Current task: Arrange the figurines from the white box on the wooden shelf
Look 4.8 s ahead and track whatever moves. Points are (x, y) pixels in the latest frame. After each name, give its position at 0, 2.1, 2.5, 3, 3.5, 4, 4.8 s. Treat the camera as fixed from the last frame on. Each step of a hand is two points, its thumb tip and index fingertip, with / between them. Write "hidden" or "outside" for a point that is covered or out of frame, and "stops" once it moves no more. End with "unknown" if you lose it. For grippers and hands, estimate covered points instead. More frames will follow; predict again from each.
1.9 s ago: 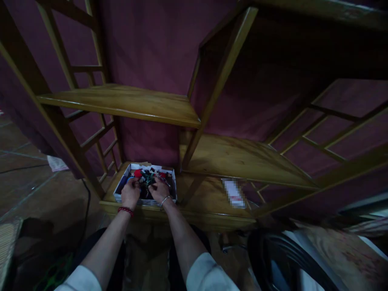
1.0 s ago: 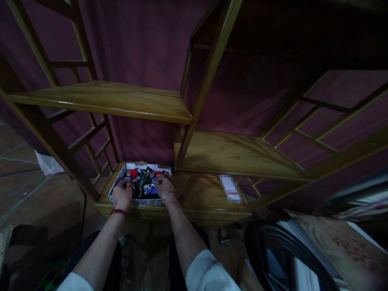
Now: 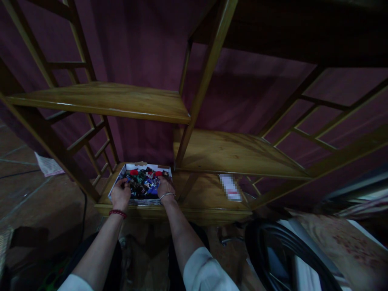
silver deer figurine: (152, 183) (154, 171) (156, 170) (156, 167) (155, 167) (154, 167) (149, 169)
left hand: (127, 184)/(127, 180) (155, 184)/(157, 179) (156, 183)/(158, 177) (159, 181)/(156, 175) (153, 180)/(153, 176) (153, 178)/(152, 178) (151, 178)/(149, 172)
right hand: (162, 185)/(157, 177) (163, 179)/(161, 173) (163, 177)/(161, 172) (161, 177)/(160, 172) (160, 176)/(159, 173) (159, 176)/(158, 173) (155, 177)/(155, 173)

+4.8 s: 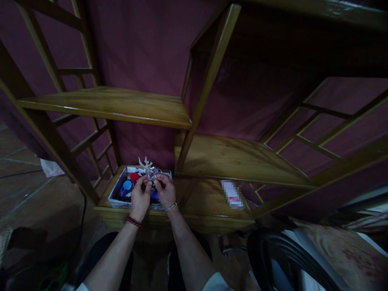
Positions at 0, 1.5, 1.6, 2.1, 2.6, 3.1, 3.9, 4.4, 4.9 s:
silver deer figurine: (150, 173) (143, 190) (145, 192) (151, 240) outside outside (234, 233) (242, 212) (250, 191)
left hand: (151, 182)/(149, 176) (143, 215)/(143, 195) (144, 225)/(144, 201) (156, 286)/(146, 242) outside/(152, 274) unknown
right hand: (155, 181)/(155, 177) (155, 206)/(151, 196) (156, 212)/(153, 201) (166, 265)/(161, 242) outside/(167, 283) unknown

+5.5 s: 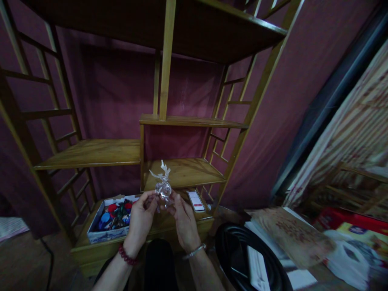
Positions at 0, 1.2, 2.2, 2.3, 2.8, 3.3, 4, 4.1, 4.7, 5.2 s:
silver deer figurine: (164, 186) (172, 186) (169, 186) (169, 186) (173, 187) (177, 186) (183, 183) (183, 183) (192, 178) (205, 173)
left hand: (161, 198)/(159, 194) (166, 200)/(167, 193) (166, 203)/(165, 191) (166, 204)/(165, 192) (172, 207)/(172, 192) (174, 209)/(175, 192) (180, 207)/(182, 201) (180, 206)/(182, 201) (188, 200)/(192, 199) (205, 196)/(208, 199)
right hand: (176, 196)/(165, 190) (173, 200)/(171, 198) (171, 200)/(168, 195) (171, 200)/(168, 195) (175, 199)/(171, 194) (178, 198)/(174, 193) (184, 196)/(183, 192) (185, 196)/(183, 192) (194, 194)/(191, 188) (206, 190)/(203, 183)

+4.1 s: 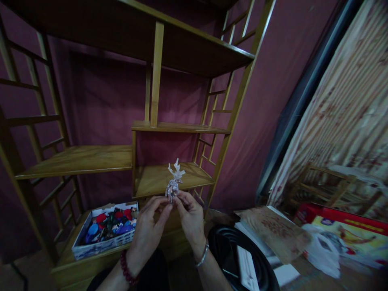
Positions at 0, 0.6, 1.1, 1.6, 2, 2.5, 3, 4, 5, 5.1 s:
silver deer figurine: (173, 185) (181, 180) (192, 174) (208, 166) (220, 159) (234, 141) (229, 114) (214, 105) (207, 109) (206, 110)
left hand: (170, 206)/(172, 202) (178, 200)/(181, 199) (191, 195)/(194, 197) (207, 187)/(209, 191) (211, 176)/(219, 173) (220, 161)/(238, 156) (214, 132)/(232, 128) (213, 123)/(222, 111) (207, 125)/(216, 118) (207, 125)/(216, 119)
right hand: (175, 197)/(173, 194) (183, 194)/(180, 189) (193, 190)/(191, 184) (207, 184)/(205, 178) (220, 173)/(215, 169) (233, 154)/(227, 150) (226, 126)/(224, 126) (211, 115)/(211, 115) (208, 119)/(207, 121) (208, 120)/(206, 120)

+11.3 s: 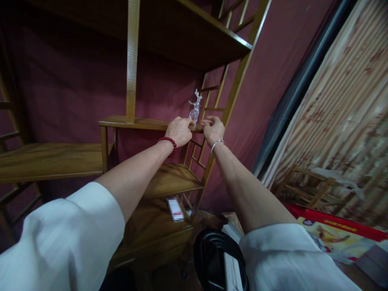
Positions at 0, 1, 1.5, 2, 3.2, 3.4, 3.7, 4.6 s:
left hand: (186, 130)/(194, 126) (147, 186)/(153, 183) (90, 247)/(100, 235) (70, 274)/(81, 250) (60, 262)/(67, 251) (59, 262)/(67, 252) (60, 263)/(68, 252) (62, 257)/(68, 253)
right hand: (207, 123)/(206, 118) (150, 183)/(145, 177) (96, 245)/(84, 240) (90, 259)/(88, 250) (87, 275)/(88, 247) stops

